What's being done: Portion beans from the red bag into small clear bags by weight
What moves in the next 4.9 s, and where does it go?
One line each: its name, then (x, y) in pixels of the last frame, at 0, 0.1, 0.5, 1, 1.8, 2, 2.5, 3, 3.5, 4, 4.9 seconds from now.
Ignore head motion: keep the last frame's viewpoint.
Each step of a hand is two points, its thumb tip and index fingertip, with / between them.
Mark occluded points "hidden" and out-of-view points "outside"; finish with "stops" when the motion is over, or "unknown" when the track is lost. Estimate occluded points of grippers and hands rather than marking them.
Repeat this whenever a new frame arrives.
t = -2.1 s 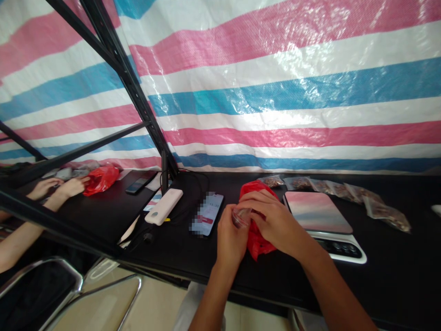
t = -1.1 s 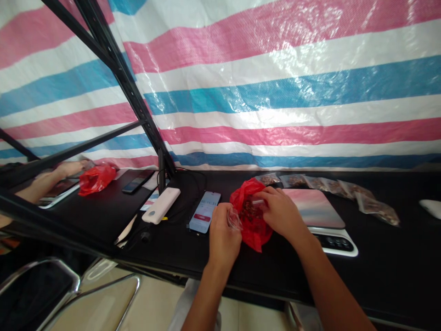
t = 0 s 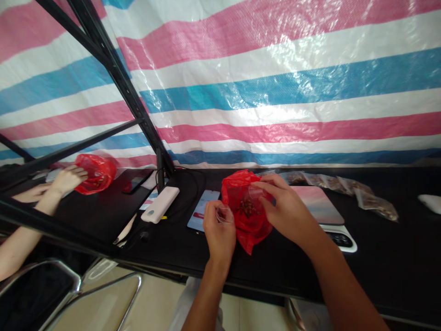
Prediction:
small clear measuring cup: (256, 193) (256, 196) (261, 203) (258, 209) (258, 210) (260, 209) (255, 217) (249, 210) (248, 210) (248, 212) (249, 217)
small clear zip bag of beans: (223, 215) (223, 216) (227, 212) (229, 213) (227, 215) (225, 216) (229, 223) (220, 218) stops
left hand: (226, 209)/(226, 212) (226, 209)/(226, 213) (241, 213)/(226, 197) (242, 214)/(234, 202) (237, 208)/(226, 198) (236, 209)/(222, 198) (247, 223)/(231, 205) (235, 214)/(222, 202) stops
right hand: (262, 194)/(246, 185) (262, 199)/(246, 189) (270, 212)/(256, 200) (264, 215)/(250, 206) (270, 218)/(254, 210) (271, 217)/(254, 210) (267, 223)/(250, 218) (256, 218)/(243, 210) (253, 217)/(243, 210) (253, 217)/(242, 211) (256, 224)/(245, 218)

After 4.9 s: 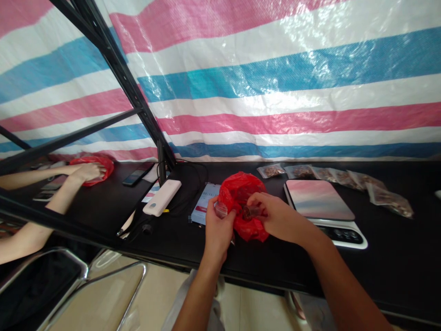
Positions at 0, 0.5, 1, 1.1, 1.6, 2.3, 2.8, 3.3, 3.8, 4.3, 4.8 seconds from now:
small clear measuring cup: (254, 211) (256, 205) (252, 207) (252, 207) (251, 205) (250, 214) (262, 207) (262, 206) (261, 207) (259, 206) (257, 201)
small clear zip bag of beans: (221, 211) (227, 212) (227, 212) (228, 212) (222, 211) (220, 211) (223, 212) (232, 213) (233, 213) (228, 210) (230, 210)
left hand: (237, 207)/(224, 196) (245, 210)/(231, 196) (243, 215)/(233, 196) (243, 215)/(234, 197) (238, 209)/(228, 198) (239, 210)/(226, 195) (238, 212)/(230, 198) (245, 217)/(241, 206) (243, 220)/(243, 207) (243, 214)/(237, 201) (242, 214)/(237, 202)
right hand: (261, 218)/(249, 212) (254, 213)/(249, 205) (256, 214)/(243, 205) (256, 214)/(243, 207) (257, 213)/(249, 204) (252, 223)/(244, 214) (270, 215)/(255, 206) (268, 210)/(255, 204) (265, 214)/(253, 207) (262, 214)/(249, 207) (261, 212)/(250, 199)

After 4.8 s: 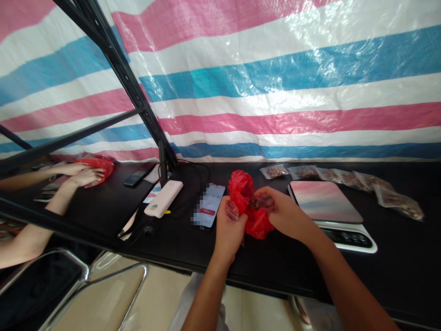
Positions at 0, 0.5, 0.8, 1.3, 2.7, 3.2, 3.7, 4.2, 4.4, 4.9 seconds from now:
red plastic bag: (248, 203) (252, 191) (252, 191) (252, 191) (254, 210) stops
small clear measuring cup: (260, 202) (255, 194) (245, 201) (241, 201) (260, 198) (261, 193) (256, 199) (265, 197) (266, 199) (257, 201)
left hand: (245, 215)/(240, 203) (251, 205)/(239, 199) (250, 208)/(241, 193) (253, 207)/(244, 193) (244, 222)/(239, 211) (245, 224)/(242, 214) (245, 221)/(240, 209) (243, 219)/(239, 207) stops
right hand: (264, 214)/(253, 200) (257, 203)/(254, 189) (254, 206)/(238, 196) (253, 207)/(228, 200) (271, 203)/(253, 192) (269, 197)/(254, 188) (266, 206)/(247, 196) (274, 201)/(257, 193) (276, 204)/(259, 196) (261, 203)/(248, 194)

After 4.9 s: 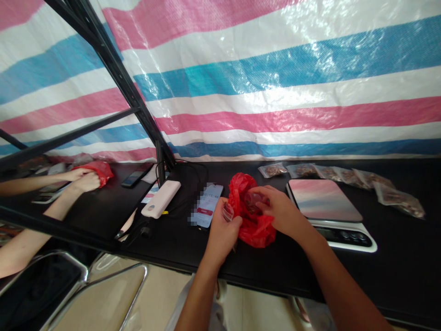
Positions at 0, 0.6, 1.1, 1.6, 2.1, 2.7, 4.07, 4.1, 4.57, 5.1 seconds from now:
small clear measuring cup: (255, 200) (252, 202) (260, 199) (270, 207) (262, 205) (259, 206) (255, 206) (255, 206) (256, 210) (256, 205)
right hand: (259, 203)/(246, 193) (256, 207)/(242, 194) (265, 201)/(250, 192) (285, 212)/(263, 205) (274, 210)/(255, 201) (270, 212)/(250, 206) (263, 210)/(244, 202) (263, 211)/(245, 202) (259, 219)/(245, 208) (265, 207)/(249, 199)

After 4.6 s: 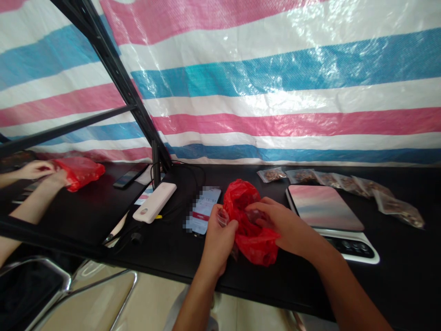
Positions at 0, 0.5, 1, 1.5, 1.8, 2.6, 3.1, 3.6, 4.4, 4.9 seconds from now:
red plastic bag: (249, 222) (249, 219) (248, 221) (246, 218) (244, 213) (238, 207) (240, 210) stops
small clear measuring cup: (255, 216) (255, 211) (253, 212) (257, 205) (254, 206) (247, 214) (256, 202) (263, 209) (263, 209) (258, 207)
small clear zip bag of beans: (223, 219) (224, 219) (224, 220) (222, 218) (221, 219) (213, 217) (215, 217) (218, 219) (221, 220) (223, 218)
left hand: (236, 224)/(231, 214) (237, 221)/(230, 212) (237, 224)/(232, 214) (236, 222)/(231, 211) (231, 220)/(225, 214) (229, 216)/(220, 208) (228, 218)/(220, 211) (232, 220)/(224, 212) (233, 222)/(226, 211) (238, 222)/(230, 210)
right hand: (258, 226)/(243, 214) (264, 213)/(248, 204) (259, 215)/(244, 209) (261, 209)/(250, 201) (262, 205)/(250, 199) (256, 219)/(240, 212) (263, 206)/(252, 198) (272, 213)/(256, 208) (268, 212)/(254, 205) (257, 210)/(246, 203)

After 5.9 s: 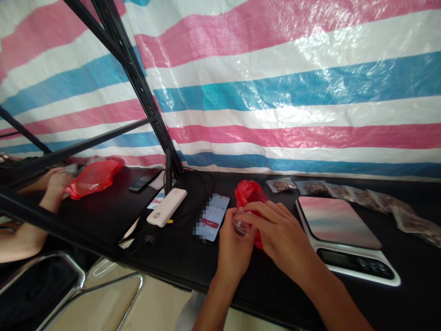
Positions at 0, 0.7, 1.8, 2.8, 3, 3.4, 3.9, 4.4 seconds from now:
small clear measuring cup: (242, 219) (254, 216) hidden (263, 215) stops
small clear zip bag of beans: (240, 226) (236, 218) (349, 218) (356, 214) (340, 211) (338, 209) (285, 200) (276, 195)
left hand: (255, 223)/(247, 212) (247, 222)/(227, 208) (283, 232)/(292, 226) (311, 278)/(344, 287) (318, 285)/(350, 293) (304, 275)/(335, 283) (282, 262)/(302, 265) (262, 257)/(280, 259)
right hand: (262, 223)/(236, 219) (250, 221)/(244, 209) outside/(421, 194) (337, 205)/(343, 200) (327, 212)/(336, 199) (331, 213)/(328, 196) (292, 209)/(280, 193) (285, 202)/(267, 185)

